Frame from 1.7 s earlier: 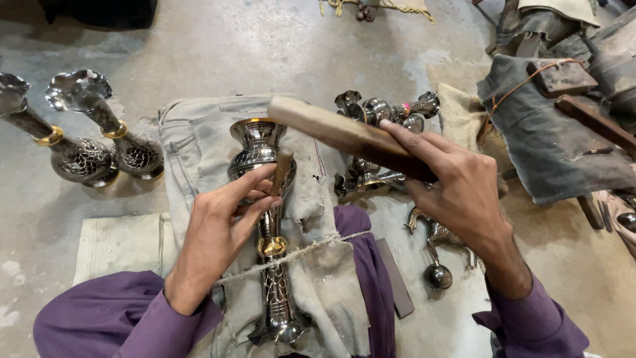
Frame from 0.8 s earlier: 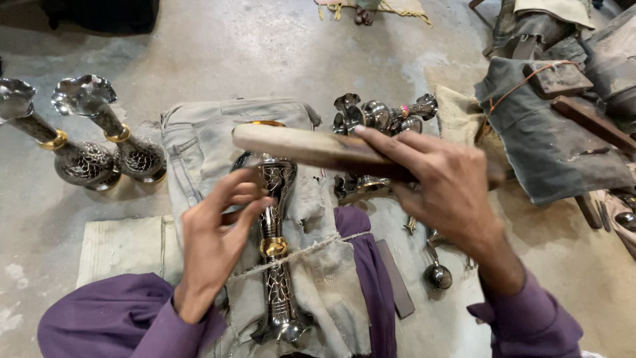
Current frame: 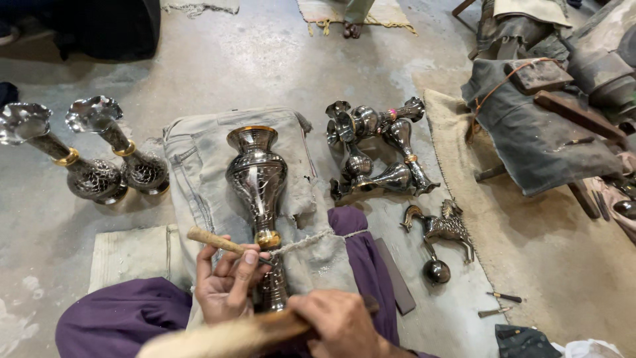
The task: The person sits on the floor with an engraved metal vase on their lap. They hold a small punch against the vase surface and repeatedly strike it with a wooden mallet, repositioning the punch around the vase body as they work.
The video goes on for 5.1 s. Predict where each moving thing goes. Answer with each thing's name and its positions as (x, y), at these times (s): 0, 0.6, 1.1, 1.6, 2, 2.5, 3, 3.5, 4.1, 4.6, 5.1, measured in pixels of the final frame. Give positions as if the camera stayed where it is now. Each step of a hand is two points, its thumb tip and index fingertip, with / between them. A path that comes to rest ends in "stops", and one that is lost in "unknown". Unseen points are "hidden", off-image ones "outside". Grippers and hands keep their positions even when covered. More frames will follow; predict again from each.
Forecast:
long wooden mallet stick: (263, 331) (380, 220) (336, 163) (310, 109) (289, 128) (277, 125) (325, 152) (328, 155) (385, 169) (370, 211) (351, 185)
small wooden-handled punch: (227, 246) (210, 203) (246, 182) (247, 177) (237, 182) (237, 187) (254, 183) (267, 180) (299, 188) (310, 203) (299, 189)
left hand: (249, 256)/(225, 237) (228, 221)/(206, 196) (257, 198)/(241, 166) (257, 196)/(241, 164) (254, 198)/(229, 169) (255, 202)/(228, 175) (263, 201)/(245, 171) (268, 196)/(263, 165) (281, 206)/(301, 174) (285, 209)/(313, 188) (284, 207)/(298, 173)
right hand: (308, 337)/(295, 302) (338, 265)/(350, 246) (341, 227)/(347, 187) (356, 156)/(340, 106) (329, 131)/(288, 101) (335, 144)/(302, 110) (350, 157)/(323, 126) (363, 169)/(344, 123) (373, 214)/(380, 173) (366, 234)/(377, 206) (375, 213)/(373, 177)

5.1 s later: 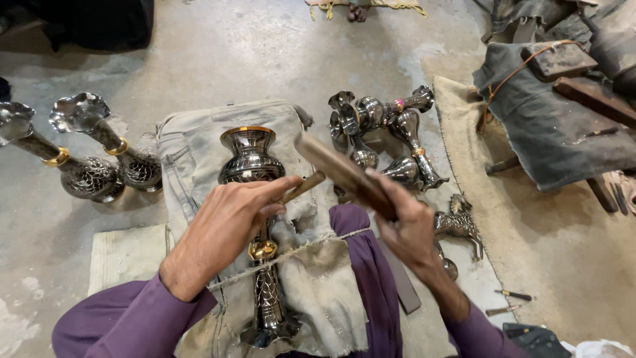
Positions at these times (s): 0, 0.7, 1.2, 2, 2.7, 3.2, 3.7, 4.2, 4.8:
long wooden mallet stick: (355, 182) (314, 99) (324, 136) (335, 127) (379, 138) (387, 191) (380, 219) (278, 337) (273, 317)
small wooden-handled punch: (298, 190) (254, 181) (258, 185) (274, 178) (289, 182) (304, 198) (295, 191) (235, 259) (215, 246)
left hand: (282, 210)/(297, 174) (259, 204)/(247, 171) (266, 201)/(254, 169) (269, 199)/(269, 165) (279, 202)/(288, 166) (290, 214)/(309, 185) (281, 213)/(305, 181) (255, 276)/(231, 247) (235, 260)/(211, 232)
right hand: (379, 211)/(378, 174) (363, 148)/(335, 97) (360, 159)/(340, 114) (367, 162)/(357, 121) (373, 187)/(373, 157) (368, 228)/(373, 207) (364, 246)/(371, 238) (316, 334)/(301, 313) (321, 326)/(317, 299)

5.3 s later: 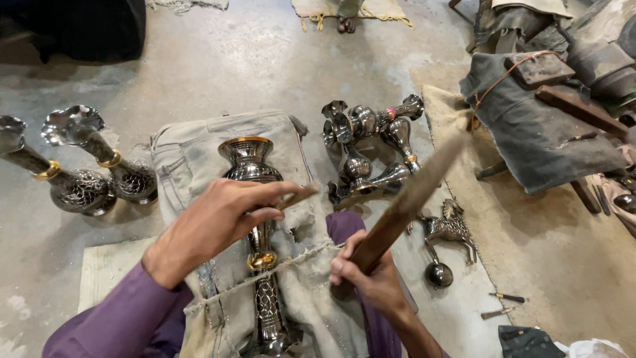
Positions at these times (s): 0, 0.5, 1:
long wooden mallet stick: (396, 221) (383, 203) (388, 215)
small wooden-handled punch: (292, 199) (307, 211) (306, 211)
left hand: (282, 219)/(299, 187) (289, 221)/(318, 198) (287, 218)/(314, 197)
right hand: (337, 261)/(345, 253) (356, 240)/(366, 234) (350, 241)/(356, 237)

